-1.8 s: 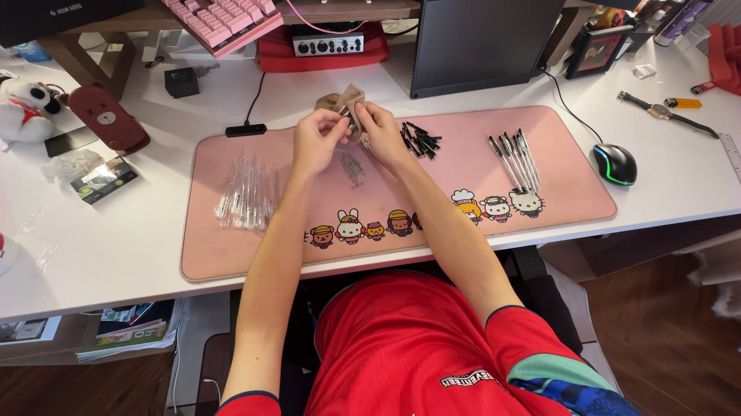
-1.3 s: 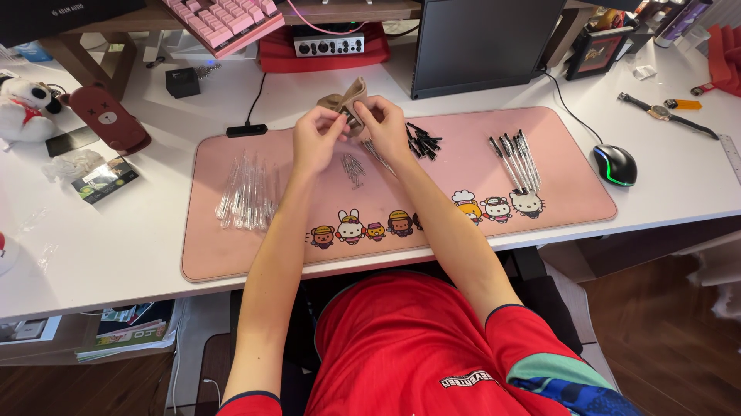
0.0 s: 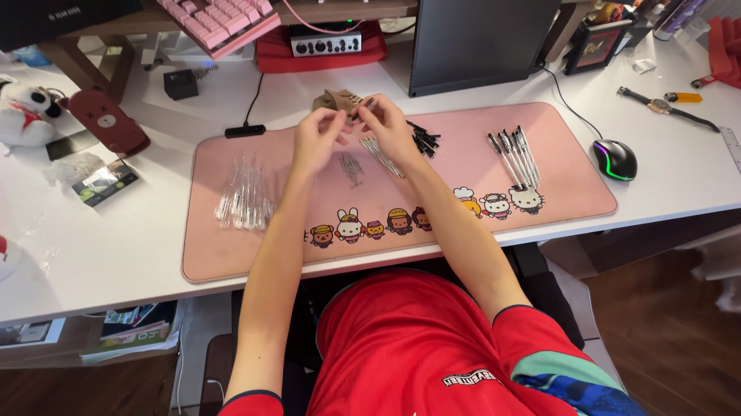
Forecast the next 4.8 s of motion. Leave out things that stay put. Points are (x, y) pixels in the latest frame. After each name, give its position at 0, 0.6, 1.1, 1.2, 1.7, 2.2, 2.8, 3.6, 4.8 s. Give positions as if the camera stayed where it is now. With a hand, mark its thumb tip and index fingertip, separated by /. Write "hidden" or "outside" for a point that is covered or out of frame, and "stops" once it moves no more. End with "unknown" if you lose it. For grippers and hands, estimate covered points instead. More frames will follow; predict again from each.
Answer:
clear pen with silver tip: hidden hidden (353, 121) (354, 120) (355, 122) (354, 125) (355, 125) (350, 125) (360, 136)
left hand: (346, 112)/(348, 118) (324, 143)/(312, 141) (351, 126)/(350, 126) (351, 125)/(353, 124) (352, 128)/(352, 124) (353, 129)/(352, 126) (352, 128)/(353, 127) (346, 128)/(348, 126) (367, 136)/(365, 134)
right hand: (359, 107)/(356, 106) (372, 107)/(375, 104) (380, 98)/(379, 99) (383, 96)/(381, 96) (387, 93)/(382, 91) (384, 93)/(380, 92) (373, 101)/(370, 100) (366, 110)/(357, 105) (357, 116)/(362, 91)

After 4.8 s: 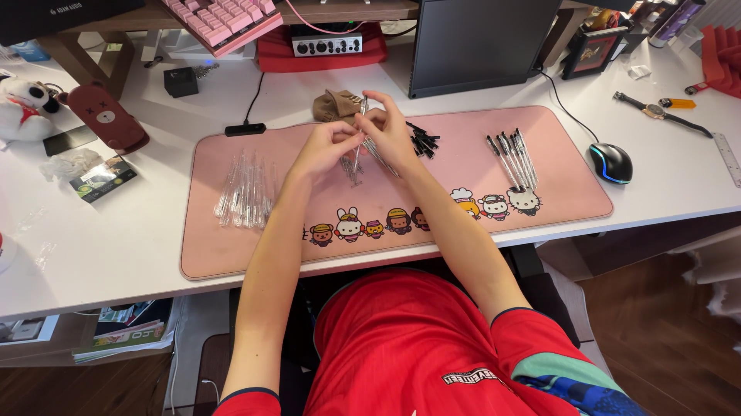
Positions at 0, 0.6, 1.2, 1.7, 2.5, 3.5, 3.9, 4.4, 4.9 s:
clear pen with silver tip: (360, 136) (361, 137) (359, 135) (359, 135) (360, 131) (357, 108) (336, 114) (352, 119) (357, 100)
black pen clicker piece: (366, 103) (367, 105) (368, 102) (370, 102) (374, 101) (392, 103) (356, 139) (341, 120) (324, 100)
left hand: (367, 137)/(365, 135) (368, 141)/(366, 139) (365, 138)/(363, 133) (366, 137)/(363, 134) (363, 127)/(362, 131) (350, 115)/(344, 104) (329, 100)/(332, 103) (329, 103)/(349, 117) (310, 91)/(332, 95)
right hand: (357, 116)/(363, 92) (359, 116)/(363, 98) (359, 114)/(364, 91) (361, 112)/(365, 92) (363, 107)/(370, 87) (379, 96)/(379, 99) (363, 106)/(351, 115) (369, 102)/(366, 113) (383, 96)/(376, 99)

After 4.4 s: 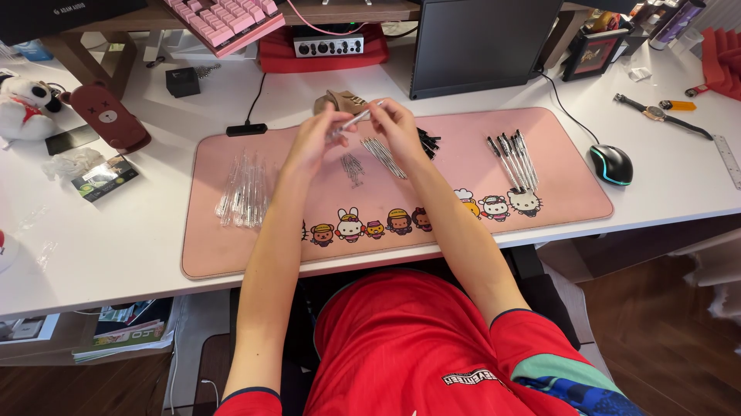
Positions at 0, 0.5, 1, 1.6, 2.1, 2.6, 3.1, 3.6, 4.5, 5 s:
clear pen with silver tip: (353, 120) (358, 101) (345, 127) (362, 112) (368, 102) (446, 83) (485, 155) hidden hidden (483, 161)
black pen clicker piece: (342, 121) (326, 101) (355, 99) (391, 95) (401, 93) (447, 76) (476, 142) hidden hidden (472, 140)
left hand: (330, 104)/(351, 118) (312, 92)/(333, 96) (345, 107)/(358, 131) (320, 97)/(347, 112) (301, 90)/(336, 105) (313, 94)/(338, 109) (327, 103)/(339, 113) (335, 105)/(342, 116) (305, 91)/(320, 103) (281, 165)/(271, 154)
right hand: (370, 103)/(367, 114) (384, 97)/(377, 100) (369, 104)/(349, 106) (381, 94)/(379, 109) (390, 90)/(387, 104) (449, 83)/(443, 90) (476, 148)/(485, 142) (489, 145)/(505, 119) (474, 144)/(483, 120) (372, 109)/(368, 86)

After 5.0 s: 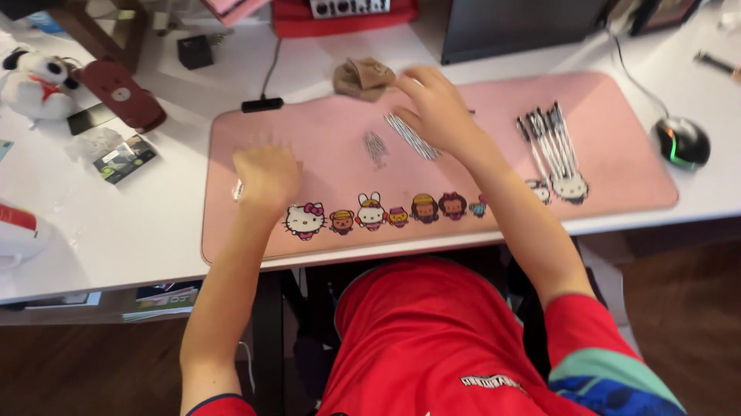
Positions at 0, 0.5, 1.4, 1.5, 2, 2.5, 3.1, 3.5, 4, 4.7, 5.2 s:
brown cloth pouch: (362, 79) (331, 58) (365, 91) (366, 91) (362, 92) (360, 91) (367, 94) (375, 91) stops
clear empty pen barrel: hidden hidden (370, 82) (369, 73) (369, 78) (376, 79) (389, 79) (398, 76) hidden hidden hidden
left hand: (296, 159)/(285, 146) (272, 167)/(278, 171) (349, 94)/(349, 93) (355, 97)/(354, 95) (361, 100)/(356, 100) (365, 108)/(353, 98) (367, 109)/(359, 110) (370, 104)/(365, 106) (378, 107)/(369, 107) (380, 105)/(371, 109) (375, 102)/(368, 107)
right hand: (397, 109)/(395, 84) (350, 50)/(347, 46) (382, 81)/(384, 80) (385, 82)/(385, 81) (368, 93)/(370, 80) (370, 85)/(361, 89) (376, 88)/(370, 95) (385, 83)/(379, 93) (386, 78)/(377, 82) (391, 80)/(380, 80) (397, 81)/(387, 81)

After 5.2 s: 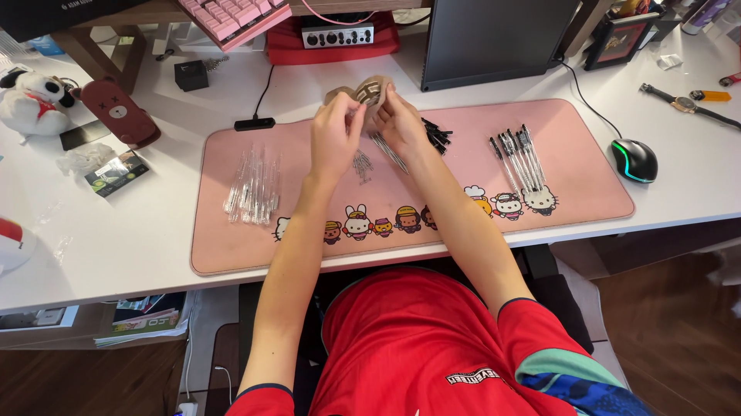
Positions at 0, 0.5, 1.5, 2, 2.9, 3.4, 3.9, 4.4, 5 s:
clear empty pen barrel: hidden hidden (355, 93) (336, 92) (367, 100) (369, 91) (370, 102) stops
left hand: (364, 105)/(358, 110) (361, 100)/(359, 111) (346, 97)/(349, 91) (350, 97)/(346, 89) (361, 110)/(356, 105) (363, 111)/(353, 113) (369, 112)/(361, 116) stops
right hand: (387, 83)/(378, 84) (388, 81)/(378, 80) (395, 78)/(388, 82) (378, 82)/(377, 98) (370, 85)/(364, 88) (373, 89)/(369, 101) (385, 80)/(376, 86) (383, 80)/(381, 88) (379, 83)/(378, 86)

